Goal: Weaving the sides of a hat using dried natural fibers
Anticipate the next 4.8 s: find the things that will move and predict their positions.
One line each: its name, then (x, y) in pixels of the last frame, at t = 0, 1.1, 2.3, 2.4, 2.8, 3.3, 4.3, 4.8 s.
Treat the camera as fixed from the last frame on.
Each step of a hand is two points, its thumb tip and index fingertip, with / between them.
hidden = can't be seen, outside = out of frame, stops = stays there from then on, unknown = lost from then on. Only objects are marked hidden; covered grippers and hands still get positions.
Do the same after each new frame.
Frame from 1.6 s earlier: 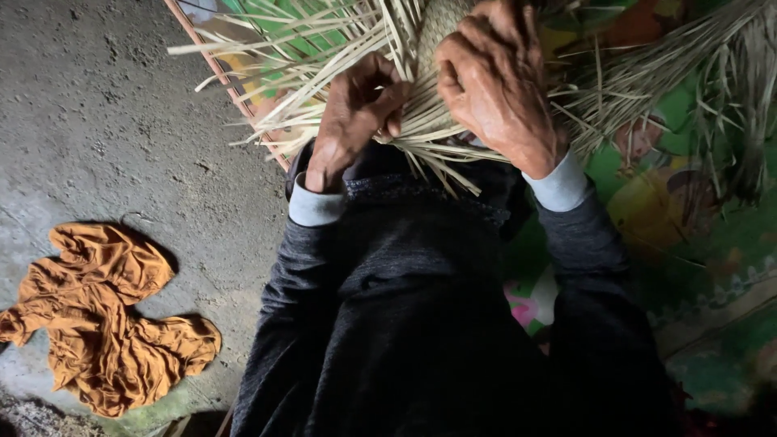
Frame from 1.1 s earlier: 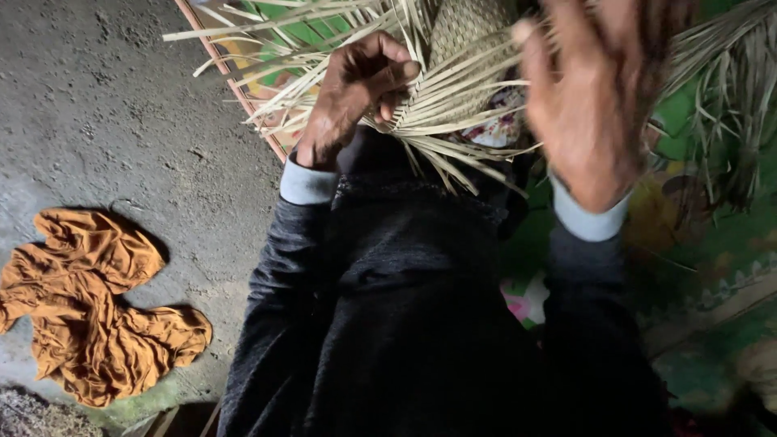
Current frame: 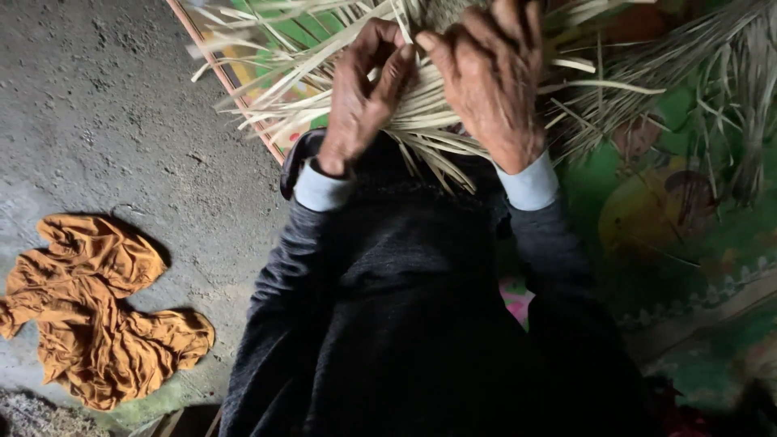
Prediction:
left hand: (414, 57)/(411, 56) (400, 70)/(390, 57) (405, 91)/(400, 86) (405, 91)/(400, 83) (412, 98)/(413, 87) (398, 98)/(398, 102) (388, 106)/(386, 98) (384, 103)/(379, 104)
right hand: (419, 37)/(454, 51) (425, 72)/(437, 78) (418, 75)/(431, 78) (417, 74)/(431, 78) (422, 75)/(433, 79) (440, 64)/(449, 66) (401, 104)/(399, 98) (403, 151)/(393, 141)

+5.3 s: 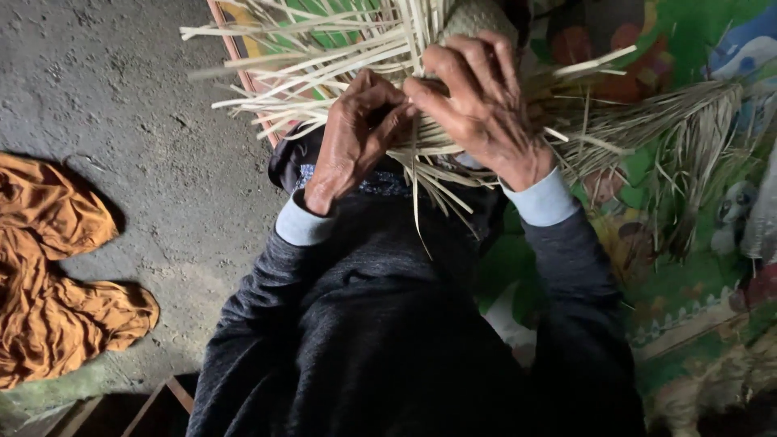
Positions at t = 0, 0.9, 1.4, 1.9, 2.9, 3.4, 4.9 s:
left hand: (414, 112)/(408, 112) (415, 103)/(410, 103) (415, 108)/(410, 105) (418, 106)/(414, 112) (413, 100)/(404, 84) (416, 105)/(415, 99) (415, 104)/(415, 100)
right hand: (418, 85)/(408, 72) (439, 89)/(440, 95) (444, 92)/(440, 95) (455, 92)/(456, 93) (413, 87)/(428, 94) (420, 86)/(425, 84) (420, 124)/(422, 121)

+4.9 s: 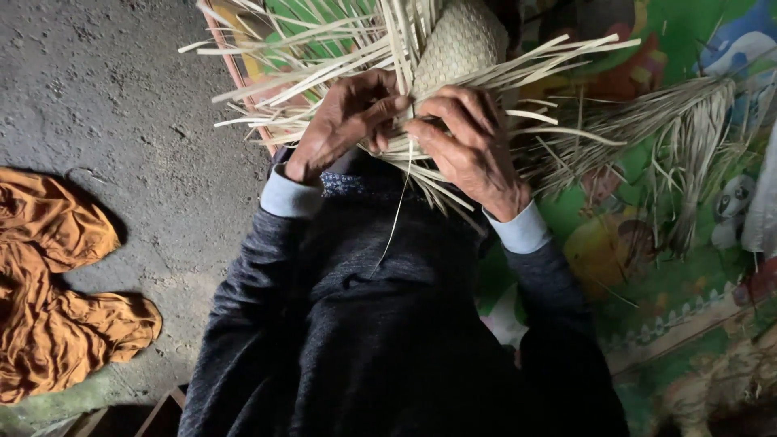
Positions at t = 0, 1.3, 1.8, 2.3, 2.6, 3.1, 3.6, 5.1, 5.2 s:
left hand: (404, 104)/(404, 101) (398, 103)/(404, 103) (404, 105)/(406, 104) (409, 106)/(415, 101) (409, 108)/(414, 95) (418, 114)/(415, 98) (422, 104)/(419, 103) (414, 107)/(412, 96) (415, 106)/(414, 99)
right hand: (410, 124)/(412, 121) (416, 74)/(403, 69) (411, 74)/(411, 74) (426, 47)/(436, 21) (448, 66)/(430, 42) (439, 78)/(432, 74) (444, 85)/(443, 92) (425, 89)/(426, 99) (419, 89)/(413, 93)

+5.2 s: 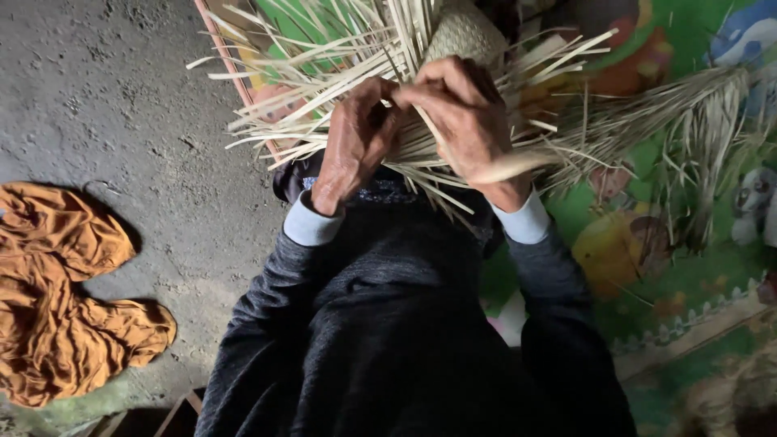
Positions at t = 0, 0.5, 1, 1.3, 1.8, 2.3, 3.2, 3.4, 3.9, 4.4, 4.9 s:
partly woven straw hat: (435, 67) (440, 74) (440, 77) (443, 78) (441, 78) (442, 80) (438, 83) (439, 82) (440, 83) (445, 80) (415, 71)
left hand: (407, 113)/(406, 106) (410, 110)/(407, 107) (413, 109)/(411, 107) (429, 118)/(414, 102) (422, 110)/(417, 110) (427, 108)/(417, 110) (412, 89)/(407, 106) (419, 95)/(409, 109) (427, 108)/(417, 107) (422, 80)/(417, 72) (387, 89)/(376, 97)
right hand: (411, 96)/(404, 101) (420, 73)/(415, 74) (423, 86)/(415, 84) (434, 85)/(444, 95) (430, 99)/(431, 84) (434, 96)/(441, 101) (440, 81)/(448, 92) (437, 85)/(447, 95) (444, 80)/(456, 80) (446, 80)/(477, 27) (449, 71)/(477, 42)

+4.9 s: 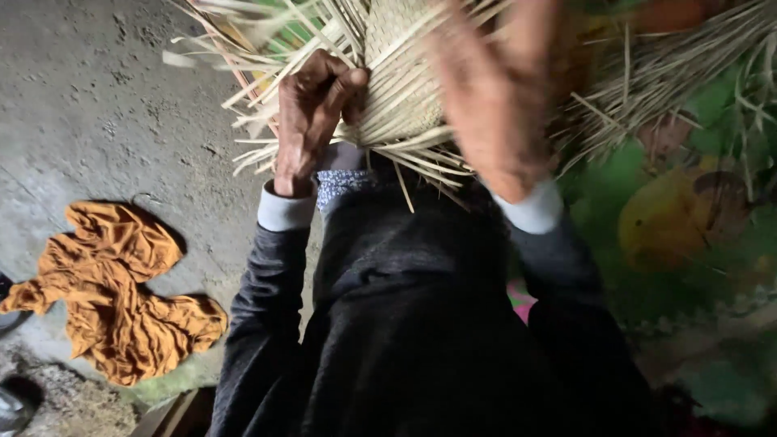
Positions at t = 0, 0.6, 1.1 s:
left hand: (363, 83)/(355, 93) (352, 90)/(359, 82) (362, 105)/(355, 101)
right hand: (425, 53)/(443, 16) (356, 78)/(356, 55) (353, 76)/(363, 70)

